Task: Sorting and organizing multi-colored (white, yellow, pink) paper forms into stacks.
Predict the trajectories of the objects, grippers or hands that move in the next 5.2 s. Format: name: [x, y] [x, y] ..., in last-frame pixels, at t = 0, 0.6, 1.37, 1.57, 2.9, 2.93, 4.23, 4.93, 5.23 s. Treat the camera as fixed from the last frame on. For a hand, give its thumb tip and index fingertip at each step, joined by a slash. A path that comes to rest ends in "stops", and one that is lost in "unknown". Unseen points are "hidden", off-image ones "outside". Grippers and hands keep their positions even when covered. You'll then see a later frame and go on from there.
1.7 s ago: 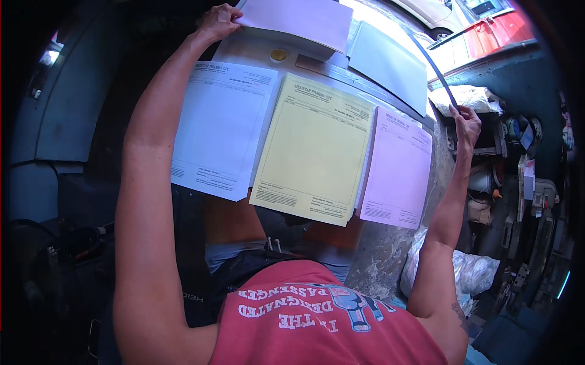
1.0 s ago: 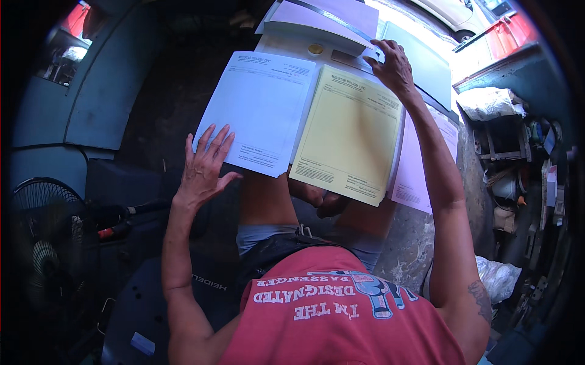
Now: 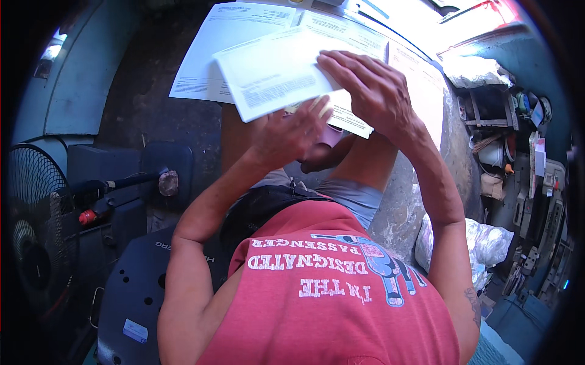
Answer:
collated bundle of white, yellow and pink forms: [277, 71] [336, 69] [377, 72] [410, 89] [410, 99] [410, 98] [335, 62] [411, 108] [411, 103]
white paper form: [215, 55] [215, 55] [215, 55] [215, 55] [240, 48] [245, 51] hidden hidden hidden
left hand: [312, 131]/[324, 113] [298, 126]/[309, 120] [394, 150]/[403, 134] [386, 145]/[394, 136] [239, 95]/[257, 82] [252, 98]/[274, 86] [359, 154]/[369, 148] [396, 148]/[402, 142] [337, 129]/[344, 107]
right hand: [343, 79]/[323, 59] [344, 122]/[344, 103] [410, 103]/[408, 91] [430, 128]/[425, 118] [427, 147]/[425, 135] [428, 145]/[425, 134] [367, 99]/[365, 91] [422, 156]/[420, 144] [426, 156]/[420, 141]

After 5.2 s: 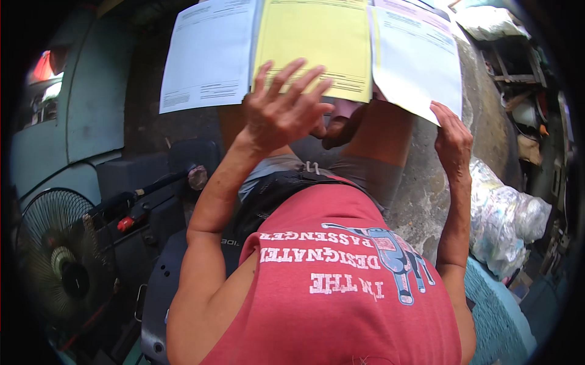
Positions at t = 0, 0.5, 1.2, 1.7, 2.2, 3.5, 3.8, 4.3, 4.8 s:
collated bundle of white, yellow and pink forms: [417, 59] [415, 58] [420, 52] [384, 22] [320, 38] [416, 60] [418, 57] [418, 47] [432, 48]
white paper form: [208, 55] [206, 56] [314, 36] [314, 49] hidden hidden hidden hidden hidden
white paper form: hidden hidden [207, 52] [207, 52] [207, 52] [207, 52] [208, 57] [237, 25] [313, 38]
left hand: [325, 105]/[325, 80] [178, 112]/[182, 101] [295, 88]/[305, 77] [288, 101]/[293, 94] [284, 89]/[288, 82] [311, 107]/[307, 80] [192, 121]/[188, 100] [246, 63]/[263, 43] [286, 98]/[295, 88]
right hand: [445, 120]/[434, 104] [445, 118]/[437, 101] [452, 110]/[450, 96] [414, 64]/[405, 42] [321, 89]/[328, 78] [446, 118]/[437, 102] [448, 119]/[438, 104] [456, 106]/[452, 94] [460, 89]/[455, 79]

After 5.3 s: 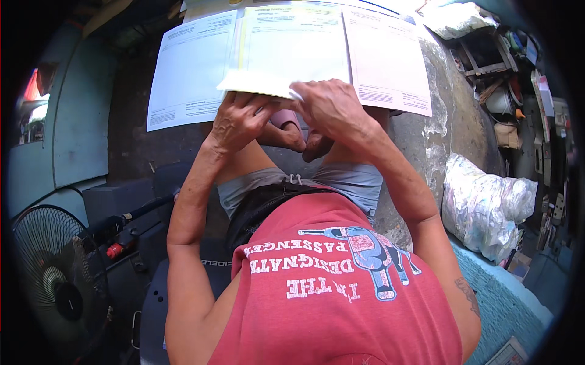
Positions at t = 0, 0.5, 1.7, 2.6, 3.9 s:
collated bundle of white, yellow and pink forms: [291, 53] [292, 46] [391, 69] [403, 43] [343, 40]
white paper form: [190, 69] [190, 69] [193, 71] [296, 44] hidden
left hand: [267, 113]/[274, 103] [355, 145]/[367, 135] [181, 130]/[178, 108] [280, 99]/[285, 89] [378, 122]/[389, 99]
right hand: [299, 99]/[303, 92] [337, 56]/[335, 46] [417, 118]/[406, 101] [431, 74]/[425, 69] [382, 55]/[377, 45]

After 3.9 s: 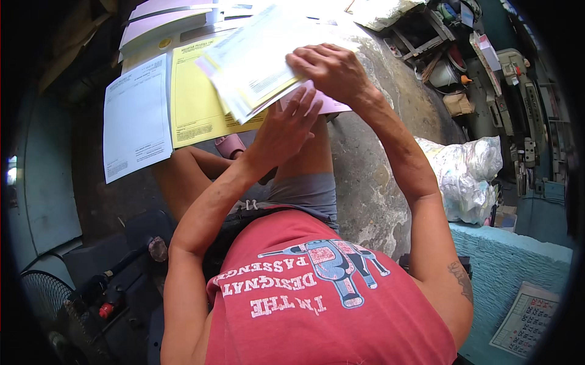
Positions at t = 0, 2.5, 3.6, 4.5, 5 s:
collated bundle of white, yellow and pink forms: [261, 62] [317, 69] [317, 72] [279, 37] [220, 86]
white paper form: hidden [136, 119] [133, 119] [224, 93] hidden
right hand: [300, 65]/[293, 57] [355, 110]/[341, 99] [354, 112]/[340, 99] [313, 56]/[306, 47] [233, 122]/[234, 115]

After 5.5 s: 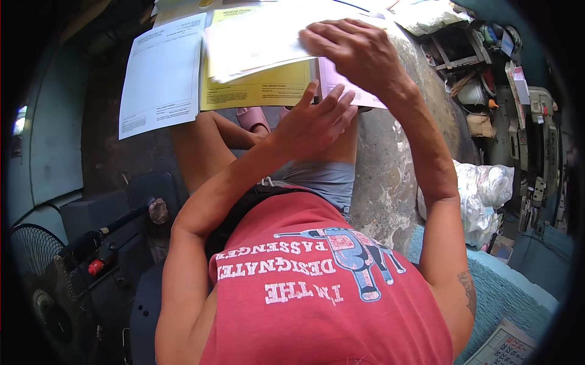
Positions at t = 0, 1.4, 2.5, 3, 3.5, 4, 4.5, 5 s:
collated bundle of white, yellow and pink forms: [270, 41] [354, 56] [370, 50] [260, 51] [257, 50] [346, 39] [356, 59] [355, 55]
white paper form: [162, 77] [161, 73] [249, 53] [257, 90] hidden hidden hidden hidden
left hand: [339, 126]/[350, 107] [142, 130]/[143, 121] [240, 104]/[250, 92] [244, 115]/[249, 108] [271, 103]/[271, 90] [331, 110]/[340, 94] [317, 108]/[317, 93] [138, 146]/[138, 132]
right hand: [319, 46]/[311, 37] [390, 104]/[376, 89] [398, 77]/[396, 71] [305, 57]/[301, 51] [279, 79]/[282, 73] [384, 70]/[373, 62] [383, 110]/[375, 96] [391, 109]/[377, 93]

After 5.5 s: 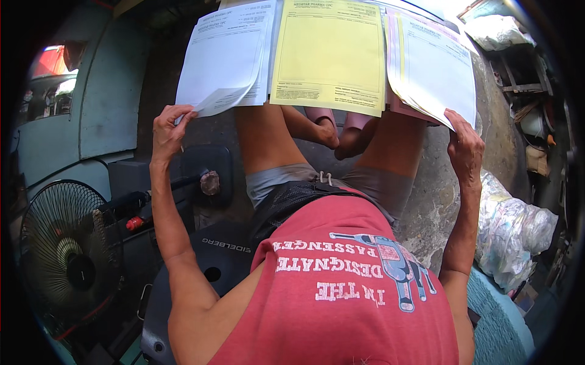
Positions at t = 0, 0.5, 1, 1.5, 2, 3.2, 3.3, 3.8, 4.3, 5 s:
collated bundle of white, yellow and pink forms: [431, 68] [434, 62] [438, 63] [422, 27] [341, 45] [439, 78] [442, 80] [444, 75] [440, 69] [438, 70]
white paper form: [224, 59] [202, 15] [336, 50] [336, 54] hidden hidden hidden hidden hidden hidden
left hand: [192, 111]/[193, 105] [198, 68]/[206, 43] [309, 98]/[315, 91] [310, 108]/[314, 99] [310, 100]/[313, 95] [392, 106]/[404, 104] [396, 107]/[406, 105] [403, 113]/[410, 109] [338, 103]/[339, 84] [197, 96]/[200, 86]
right hand: [457, 129]/[449, 112] [461, 121]/[456, 105] [469, 114]/[468, 105] [446, 66]/[441, 51] [337, 102]/[351, 90] [436, 112]/[440, 111] [435, 114]/[438, 111] [446, 125]/[446, 111] [456, 126]/[450, 110] [459, 125]/[451, 108]

